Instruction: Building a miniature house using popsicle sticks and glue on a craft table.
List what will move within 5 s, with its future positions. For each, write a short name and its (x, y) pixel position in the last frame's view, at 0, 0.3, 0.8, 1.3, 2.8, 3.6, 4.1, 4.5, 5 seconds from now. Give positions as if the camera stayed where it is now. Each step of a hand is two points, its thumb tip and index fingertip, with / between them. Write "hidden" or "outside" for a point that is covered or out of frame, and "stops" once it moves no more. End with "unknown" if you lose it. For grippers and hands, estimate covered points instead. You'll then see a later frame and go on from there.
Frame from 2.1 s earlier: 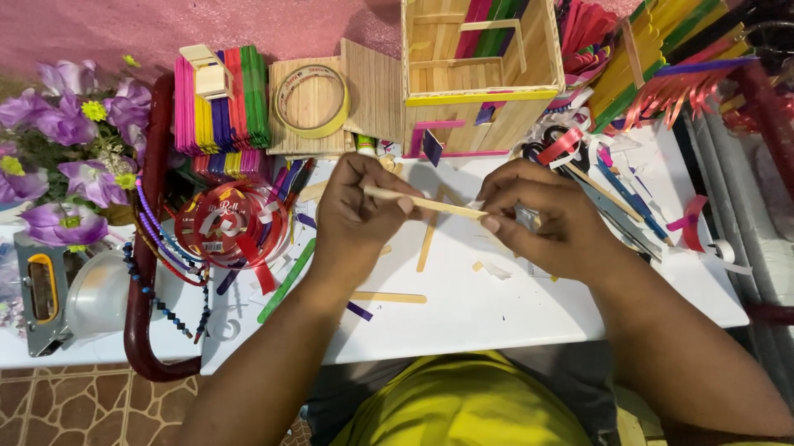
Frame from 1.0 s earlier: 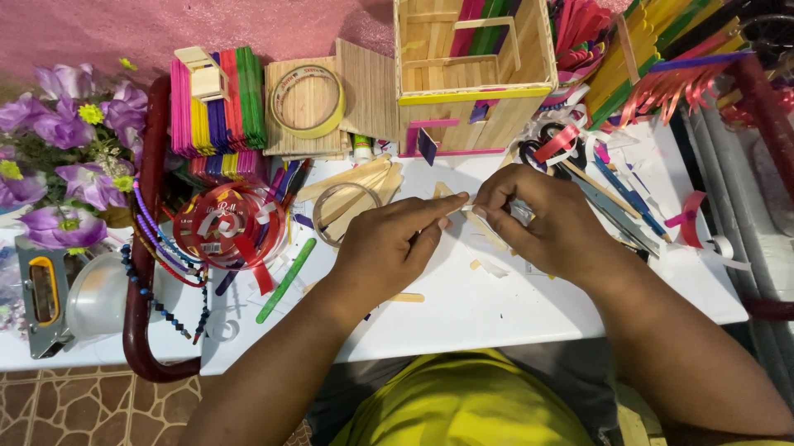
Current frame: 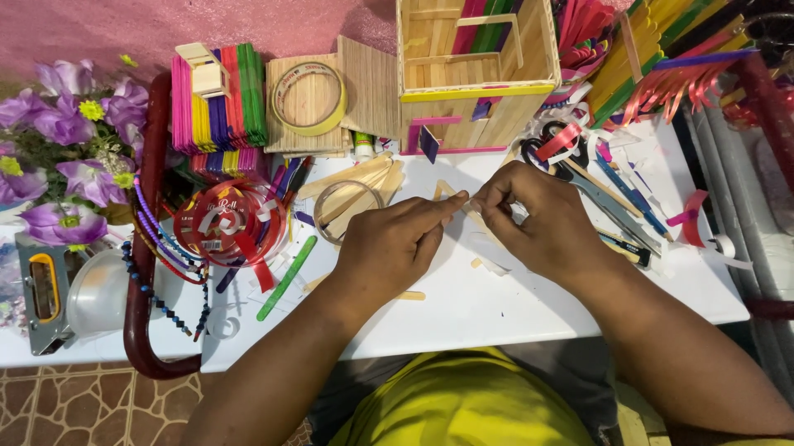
plain wooden popsicle stick: (454, 208) (454, 209) (453, 209) (450, 207) (449, 217) (438, 207) (432, 201) stops
yellow utility knife: (620, 247) (620, 247) (620, 247) (620, 247) (620, 247) (552, 215) (573, 219) (483, 210) (479, 213)
left hand: (440, 219)/(464, 200) (440, 218)/(464, 201) (443, 217)/(464, 200) (442, 218)/(458, 201) (444, 216)/(459, 215) (421, 192)/(444, 186) (430, 198)/(455, 187) (421, 196)/(437, 193) (429, 199)/(436, 177)
right hand: (488, 202)/(494, 206) (487, 201)/(491, 206) (486, 200)/(489, 203) (489, 188)/(477, 182) (469, 214)/(468, 217) (554, 218)/(551, 202) (553, 226)/(555, 214) (483, 202)/(450, 176) (471, 212)/(450, 182)

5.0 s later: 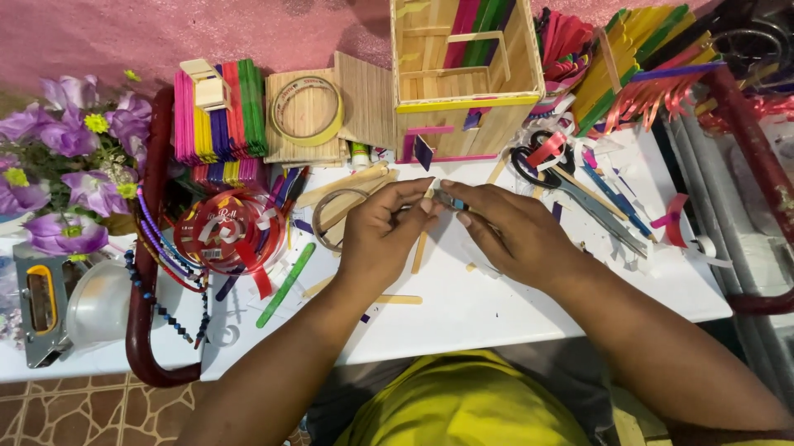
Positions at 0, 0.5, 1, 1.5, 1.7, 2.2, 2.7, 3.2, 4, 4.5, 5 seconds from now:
plain wooden popsicle stick: (427, 203) (432, 214) (435, 225) stops
yellow utility knife: (474, 214) (479, 218) (481, 218) (482, 214) (482, 213) (490, 217) stops
left hand: (426, 205)/(432, 184) (437, 210)/(439, 189) (442, 212)/(439, 189) (444, 212)/(441, 188) (444, 214)/(440, 190) (446, 217)/(440, 192) stops
right hand: (466, 215)/(446, 187) (463, 211)/(445, 191) (469, 207)/(444, 190) (480, 202)/(454, 186) (479, 204)/(454, 189) (473, 211)/(452, 188) (475, 207)/(452, 192) (470, 212)/(447, 189) (475, 210)/(453, 186) stops

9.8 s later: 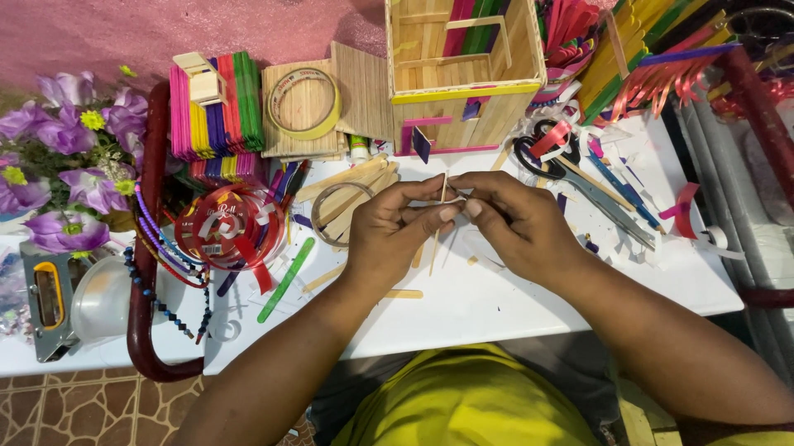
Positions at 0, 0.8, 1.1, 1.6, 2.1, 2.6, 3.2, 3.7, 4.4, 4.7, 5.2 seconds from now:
plain wooden popsicle stick: (438, 224) (433, 220) (419, 201) (424, 231) (420, 239) (422, 224) (425, 223) (431, 201) stops
yellow utility knife: (486, 206) (508, 200) (530, 199) (563, 234) (617, 244) stops
left hand: (450, 213)/(442, 185) (446, 209)/(443, 184) (425, 199)/(427, 180) (440, 213)/(430, 210) (429, 217)/(435, 200) (431, 219)/(426, 201) (428, 213)/(425, 200) (430, 209)/(428, 204) (431, 230)/(414, 222) (425, 232)/(415, 222) (424, 228)/(419, 223)
right hand: (472, 200)/(449, 181) (494, 191)/(472, 168) (525, 208)/(518, 190) (531, 231)/(541, 233) (479, 236)/(475, 219) (479, 237)/(472, 216) (481, 238)/(473, 218) (481, 238)/(474, 219) (545, 193)/(519, 185) (563, 206)/(536, 200) (558, 202)/(540, 203)

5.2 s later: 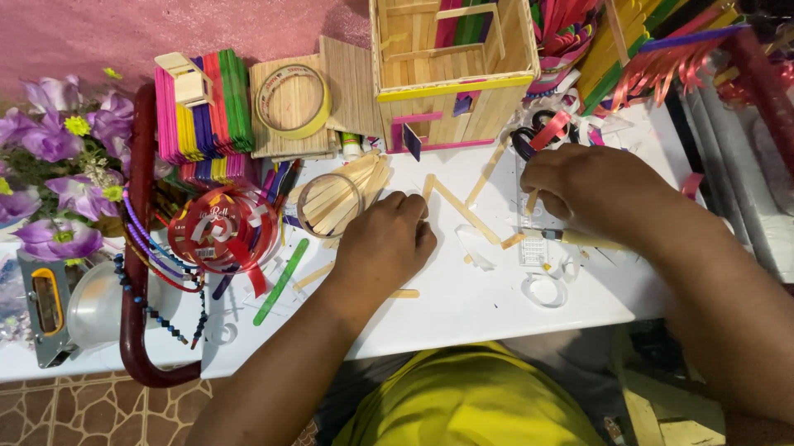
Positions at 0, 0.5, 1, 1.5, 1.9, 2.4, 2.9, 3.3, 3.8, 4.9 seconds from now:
plain wooden popsicle stick: (531, 202) (528, 203) (487, 197) (479, 193) (460, 191) (455, 200) stops
left hand: (419, 226)/(414, 220) (414, 227)/(418, 219) (415, 226)/(414, 221) (414, 227)/(412, 222) (415, 228)/(415, 221) (411, 225)/(418, 206) stops
right hand: (557, 195)/(538, 197) (555, 198)/(529, 197) (498, 207)/(484, 191) (505, 206)/(494, 189) (479, 209)/(471, 189) (471, 212)/(461, 194) (471, 213)/(462, 193) (470, 213)/(459, 194) stops

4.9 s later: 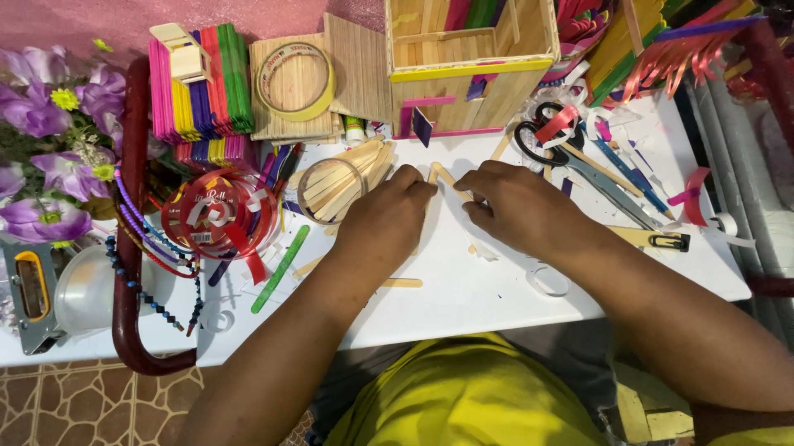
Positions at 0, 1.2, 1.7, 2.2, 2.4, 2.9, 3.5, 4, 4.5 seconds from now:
plain wooden popsicle stick: (429, 192) (420, 222) (432, 220) (437, 222) (442, 223) (462, 219) (495, 197) outside outside
plain wooden popsicle stick: (462, 190) (459, 187) (466, 199) (474, 197) (485, 206) (497, 224) (512, 209) outside outside
left hand: (414, 209)/(423, 192) (427, 176)/(430, 164) (434, 186)/(434, 168) (442, 187)/(458, 176) (458, 185)/(462, 183) (462, 193)/(478, 200) (494, 199)/(496, 188) (441, 0)/outside (406, 27)/(418, 22)
right hand: (474, 204)/(463, 188) (475, 208)/(465, 190) (478, 209)/(473, 190) (493, 210)/(486, 206) (504, 218)/(498, 220) (519, 233)/(514, 243) (517, 224)/(512, 222) outside outside

